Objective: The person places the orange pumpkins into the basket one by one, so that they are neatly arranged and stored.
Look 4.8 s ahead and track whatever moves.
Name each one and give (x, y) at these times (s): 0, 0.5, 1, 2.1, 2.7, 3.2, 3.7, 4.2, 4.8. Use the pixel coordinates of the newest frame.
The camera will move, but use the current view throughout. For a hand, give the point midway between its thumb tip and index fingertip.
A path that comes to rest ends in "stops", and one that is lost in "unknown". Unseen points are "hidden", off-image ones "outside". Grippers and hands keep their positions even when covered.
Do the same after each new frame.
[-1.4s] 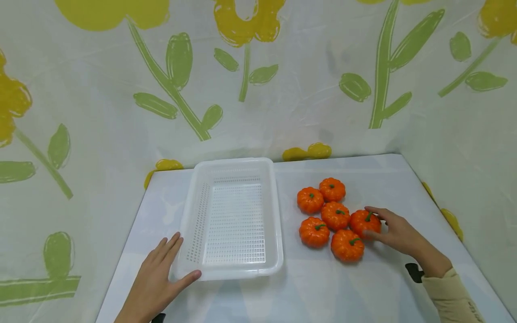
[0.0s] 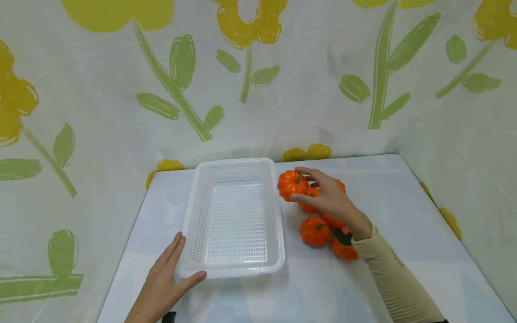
small orange pumpkin: (292, 186) (259, 179) (227, 172) (220, 193) stops
right hand: (292, 184) (256, 176) (225, 170) (215, 191) (219, 167) (259, 177) (316, 195) (354, 218) (346, 239)

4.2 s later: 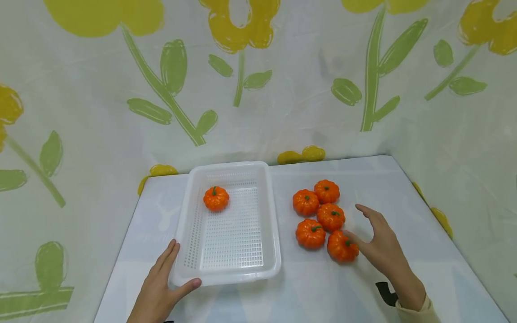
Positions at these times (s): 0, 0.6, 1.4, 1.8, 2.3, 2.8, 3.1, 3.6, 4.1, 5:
small orange pumpkin: (343, 247) (343, 247) (343, 245) (350, 243) (362, 217) (328, 196) (304, 189) (268, 184) (247, 182) (247, 193)
right hand: (348, 220) (341, 241) (340, 244) (348, 241) (361, 217) (326, 198) (302, 190) (265, 185) (243, 183) (242, 195)

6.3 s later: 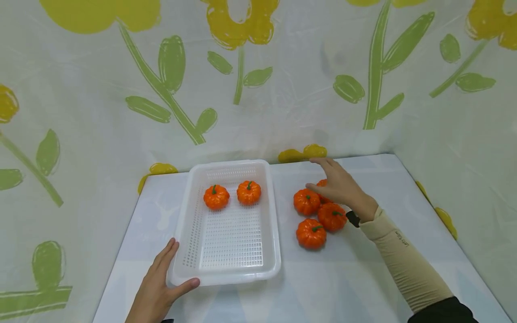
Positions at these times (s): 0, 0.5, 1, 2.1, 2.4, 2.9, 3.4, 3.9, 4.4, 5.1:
small orange pumpkin: (325, 190) (325, 190) (327, 191) (315, 170) (291, 166) (242, 182) (212, 197) (201, 216) (210, 225) (213, 225)
right hand: (307, 174) (327, 183) (326, 189) (314, 170) (289, 166) (238, 182) (208, 198) (197, 215) (206, 225) (206, 217)

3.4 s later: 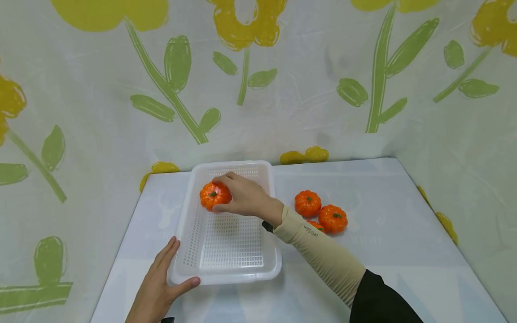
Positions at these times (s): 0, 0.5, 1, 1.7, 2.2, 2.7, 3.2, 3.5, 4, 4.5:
small orange pumpkin: (215, 196) (203, 215) (211, 225) stops
small orange pumpkin: (333, 219) (333, 219) (333, 219) (333, 219) (333, 219) (333, 219) (333, 219) (333, 219) (334, 218) (339, 203)
right hand: (211, 197) (199, 214) (207, 225) (208, 216) (245, 191) (304, 184) (333, 205) (333, 215) (333, 217) (336, 203)

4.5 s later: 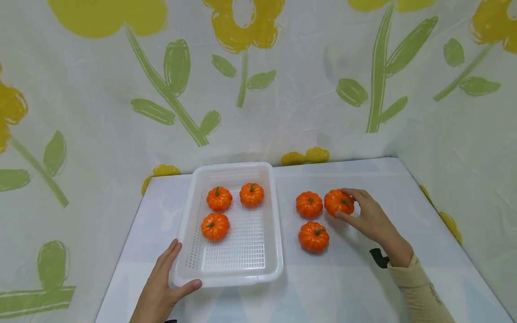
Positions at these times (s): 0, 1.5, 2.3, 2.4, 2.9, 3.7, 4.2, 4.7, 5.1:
small orange pumpkin: (339, 204) (250, 211) (252, 219) stops
small orange pumpkin: (309, 205) (309, 205) (309, 205) (309, 205) (309, 205) (309, 205) (309, 204) (309, 203) (306, 187)
right hand: (337, 204) (246, 213) (246, 221) (247, 221) (250, 213) (310, 199) (309, 205) (309, 203) (306, 188)

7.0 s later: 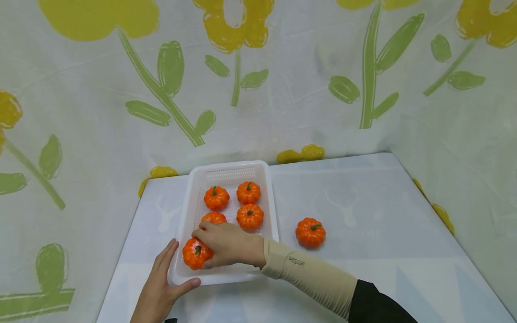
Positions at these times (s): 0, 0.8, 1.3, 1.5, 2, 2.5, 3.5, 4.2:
small orange pumpkin: (198, 253) (208, 258) stops
small orange pumpkin: (310, 233) (310, 233) (310, 233) (310, 233) (310, 233) (310, 233) (310, 231) (311, 223)
right hand: (195, 254) (207, 260) (205, 259) (205, 255) (218, 244) (256, 228) (308, 233) (310, 225)

